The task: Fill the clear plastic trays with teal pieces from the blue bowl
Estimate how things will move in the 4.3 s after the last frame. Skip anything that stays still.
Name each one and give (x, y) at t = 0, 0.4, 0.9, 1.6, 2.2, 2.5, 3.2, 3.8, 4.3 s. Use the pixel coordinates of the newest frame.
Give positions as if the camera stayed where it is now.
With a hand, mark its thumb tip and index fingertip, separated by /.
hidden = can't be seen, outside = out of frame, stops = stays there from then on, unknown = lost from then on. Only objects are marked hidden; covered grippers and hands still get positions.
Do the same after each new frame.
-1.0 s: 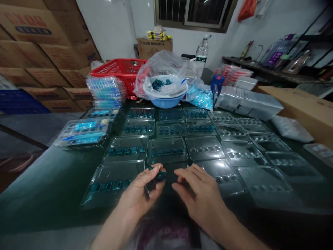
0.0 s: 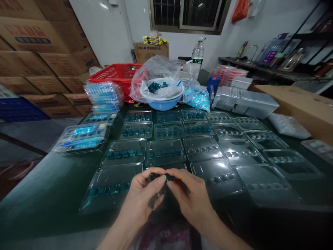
handful of teal pieces: (155, 187) (155, 190) (157, 189) (162, 194) (162, 195) (161, 196) (160, 200) (166, 201) (167, 201)
teal plastic piece: (168, 178) (166, 188) (171, 189) (177, 186) (183, 176) (177, 181) (176, 186) (180, 187) (181, 186)
left hand: (164, 176)/(163, 173) (164, 180)/(162, 178) (170, 179)/(168, 181) (175, 189)/(173, 184) (175, 185)/(172, 189) (175, 186)/(174, 178) (170, 186)/(167, 183) (175, 184)/(174, 183) (176, 181)/(173, 181)
right hand: (172, 183)/(167, 172) (171, 193)/(167, 187) (178, 191)/(172, 190) (182, 192)/(185, 191) (186, 180)/(191, 180) (183, 180)/(189, 177) (184, 181)/(185, 177) (184, 181)/(187, 177) (185, 192)/(181, 185)

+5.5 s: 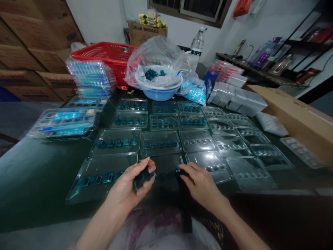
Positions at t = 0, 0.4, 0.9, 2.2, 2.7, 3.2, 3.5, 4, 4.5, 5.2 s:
handful of teal pieces: (143, 178) (151, 173) (159, 177) (162, 172) (164, 175) (166, 178) (154, 174) (153, 171) (153, 170) (157, 178)
teal plastic piece: hidden hidden hidden (175, 158) (177, 165) (201, 148) (186, 140) stops
teal plastic piece: hidden hidden hidden hidden hidden hidden hidden hidden (163, 158) (169, 163)
left hand: (147, 162)/(150, 165) (151, 155)/(160, 159) (162, 158)/(169, 160) (175, 161)/(171, 161) unknown
right hand: (185, 175)/(178, 168) (183, 176)/(176, 172) (170, 175)/(167, 172) (180, 163)/(173, 156) (181, 172)/(178, 165) (197, 150)/(194, 145) (190, 140)/(186, 138) (188, 142)/(186, 142) (170, 163)/(165, 164) (172, 162)/(174, 165)

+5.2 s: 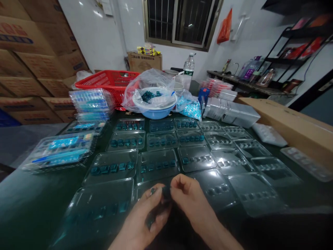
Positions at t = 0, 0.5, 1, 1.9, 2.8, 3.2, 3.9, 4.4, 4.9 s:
handful of teal pieces: (155, 210) (154, 215) (162, 217) (157, 195) (167, 203) (168, 203) (164, 201) (162, 199) (162, 198)
teal plastic piece: (166, 192) (169, 190) (178, 198) (191, 160) stops
left hand: (162, 188)/(161, 187) (162, 189)/(163, 202) (170, 191)/(170, 197) (164, 181)/(167, 176) (174, 183)/(174, 181) (171, 182)/(171, 184) (177, 193)/(177, 190) (175, 196)/(177, 189) (175, 194)/(176, 191)
right hand: (171, 189)/(173, 193) (178, 191)/(175, 187) (183, 201)/(183, 197) (194, 160)/(192, 163) (181, 193)/(180, 198) (182, 198)/(178, 202) (184, 192)/(183, 199) (183, 192)/(182, 198) (176, 201)/(181, 193)

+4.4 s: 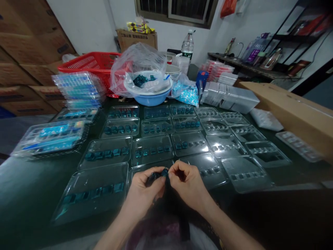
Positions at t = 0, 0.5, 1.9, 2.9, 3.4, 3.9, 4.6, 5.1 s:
handful of teal pieces: (152, 181) (153, 179) (162, 195) (156, 186) (146, 175) (138, 165) (150, 187) (143, 181)
teal plastic piece: (165, 173) (167, 175) (178, 183) (165, 170) hidden hidden (208, 160) (192, 141)
left hand: (165, 178)/(168, 171) (165, 175)/(167, 173) (174, 178)/(173, 184) (164, 165)/(165, 176) unknown
right hand: (172, 174)/(172, 179) (165, 182)/(171, 175) (181, 173)/(180, 181) (201, 169)/(197, 176) (191, 33)/(189, 42) (157, 123)/(154, 116) (213, 165)/(210, 161) (194, 142)/(191, 139)

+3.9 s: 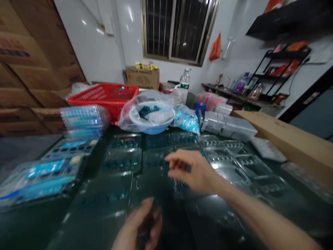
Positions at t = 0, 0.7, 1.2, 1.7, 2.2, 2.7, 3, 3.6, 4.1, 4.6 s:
handful of teal pieces: (146, 226) outside outside (158, 249) outside outside outside outside outside outside
teal plastic piece: hidden (228, 217) (202, 181) (199, 183) (201, 186) stops
teal plastic piece: hidden hidden hidden hidden hidden (191, 233) (188, 240) (188, 244) (195, 243) (194, 249)
left hand: (154, 203)/(156, 217) (175, 236)/(174, 228) (160, 229)/(162, 223) (169, 221)/(169, 211) (171, 221)/(179, 216) (184, 232)/(186, 227) (187, 243)/(183, 227) (182, 246)/(189, 231) (186, 241)/(191, 237) (193, 249)/(191, 243)
right hand: (170, 170)/(166, 160) (235, 224)/(230, 218) (204, 182)/(200, 178) (203, 183)/(200, 186) (183, 245)/(184, 244) (196, 234)/(193, 231) (193, 248)/(189, 248) (195, 244)/outside outside/(191, 245) outside/(194, 246)

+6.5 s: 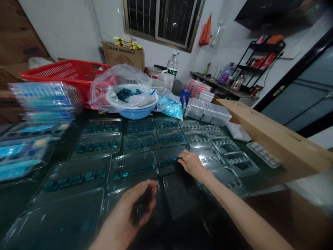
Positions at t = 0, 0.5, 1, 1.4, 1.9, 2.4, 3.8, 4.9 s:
handful of teal pieces: (140, 208) (146, 203) (148, 201) (150, 207) (150, 211) (146, 213) (145, 219) (155, 221)
teal plastic piece: hidden hidden hidden hidden (158, 193) (156, 190) (159, 199) (168, 195)
left hand: (149, 183)/(154, 183) (149, 185)/(157, 179) (147, 179)/(159, 180) (148, 181)/(159, 185) (155, 186)/(162, 191) (153, 188)/(153, 193) (150, 182)/(148, 191) (166, 187)/(162, 199)
right hand: (180, 159)/(179, 159) (185, 155)/(181, 151) (181, 158)/(180, 162) (162, 188)/(155, 179) (165, 194)/(163, 196) (165, 195)/(155, 185) (167, 207)/(173, 213) (169, 205)/(175, 212)

